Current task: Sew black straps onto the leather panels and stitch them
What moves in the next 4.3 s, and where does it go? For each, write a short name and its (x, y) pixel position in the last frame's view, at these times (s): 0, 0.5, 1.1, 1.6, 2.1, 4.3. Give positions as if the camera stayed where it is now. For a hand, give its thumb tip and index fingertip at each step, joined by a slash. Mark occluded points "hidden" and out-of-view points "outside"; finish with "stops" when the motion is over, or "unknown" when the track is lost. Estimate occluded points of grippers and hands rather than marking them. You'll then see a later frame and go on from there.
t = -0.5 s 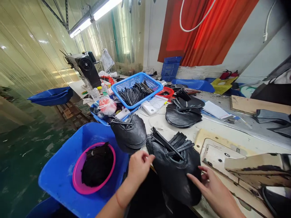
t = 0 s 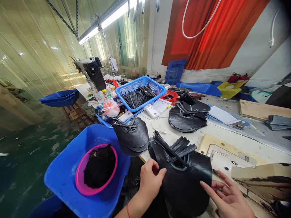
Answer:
black leather panel with straps: (184, 180) (175, 180) (133, 135) (133, 135) (133, 135) hidden
black leather panel with straps: hidden hidden (182, 182) (188, 197) (182, 193) hidden
left hand: (164, 170)/(158, 171) (156, 164)/(152, 153) (167, 171)/(161, 171) (167, 187)/(158, 179) (161, 187)/(158, 173) (140, 154)/(137, 149)
right hand: (202, 181)/(210, 169) (192, 168)/(194, 164) (193, 174)/(202, 170) unknown

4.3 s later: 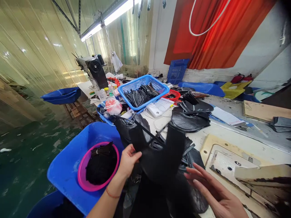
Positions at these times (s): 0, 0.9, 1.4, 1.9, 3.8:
black leather panel with straps: (159, 162) (136, 131) (136, 131) hidden hidden
black leather panel with straps: hidden (191, 192) (188, 199) (151, 152) hidden
left hand: (143, 152)/(140, 147) (169, 188)/(162, 185) (170, 195)/(167, 178) (140, 147)/(137, 139) (155, 166)/(151, 156)
right hand: (197, 181)/(192, 166) (210, 192)/(207, 185) unknown

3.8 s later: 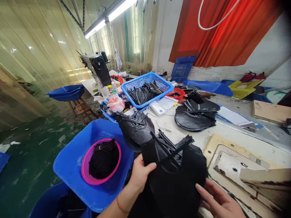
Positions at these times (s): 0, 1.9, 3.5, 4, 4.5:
black leather panel with straps: hidden hidden (192, 198) (192, 198) (181, 185)
left hand: (157, 163)/(153, 153) (162, 176)/(159, 163) (165, 177)/(155, 170) (174, 185)/(168, 170) (163, 171)/(157, 158)

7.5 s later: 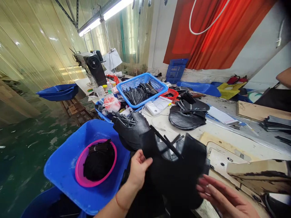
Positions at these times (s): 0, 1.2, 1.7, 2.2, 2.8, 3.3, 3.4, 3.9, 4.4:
black leather panel with straps: (175, 173) (133, 128) (133, 128) hidden hidden hidden hidden hidden hidden
black leather panel with straps: hidden (185, 194) (182, 179) (174, 171) (180, 158) (133, 130) (133, 132) hidden hidden
stack of black leather panels: (132, 131) (132, 131) (132, 131) (132, 131) (132, 131) (134, 134) (135, 135) (140, 121) (141, 130)
left hand: (154, 159)/(149, 153) (169, 182)/(163, 180) (161, 164)/(159, 159) (160, 162)/(157, 158) (155, 156)/(144, 146) unknown
right hand: (211, 187)/(205, 180) (203, 194)/(213, 206) (206, 180)/(202, 172) (200, 177)/(199, 170) (184, 162)/(183, 158) (142, 119)/(143, 119) (142, 120)/(143, 121) (148, 122)/(148, 117) (148, 127)/(148, 124)

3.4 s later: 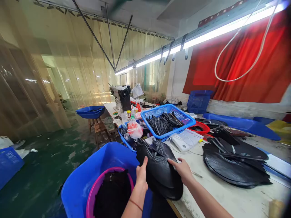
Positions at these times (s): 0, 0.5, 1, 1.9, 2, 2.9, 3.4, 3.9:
stack of black leather panels: (160, 171) (169, 157) (170, 168) (163, 157) stops
stack of black leather panels: (234, 165) (234, 165) (234, 165) (229, 160) (228, 161) outside outside outside
left hand: (145, 157)/(147, 158) (159, 165)/(151, 153) (161, 162)/(155, 153) (211, 157)/(207, 152) (219, 157)/(214, 152) outside/(205, 208) outside outside
right hand: (170, 155)/(170, 156) (181, 160)/(178, 153) (181, 166)/(178, 162) unknown

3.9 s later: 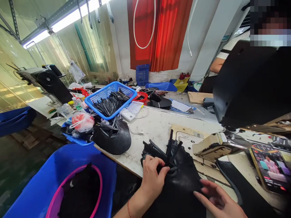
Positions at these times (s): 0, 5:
black leather panel with straps: (178, 185) (147, 126)
left hand: (164, 167)/(165, 167) (150, 178)/(140, 167)

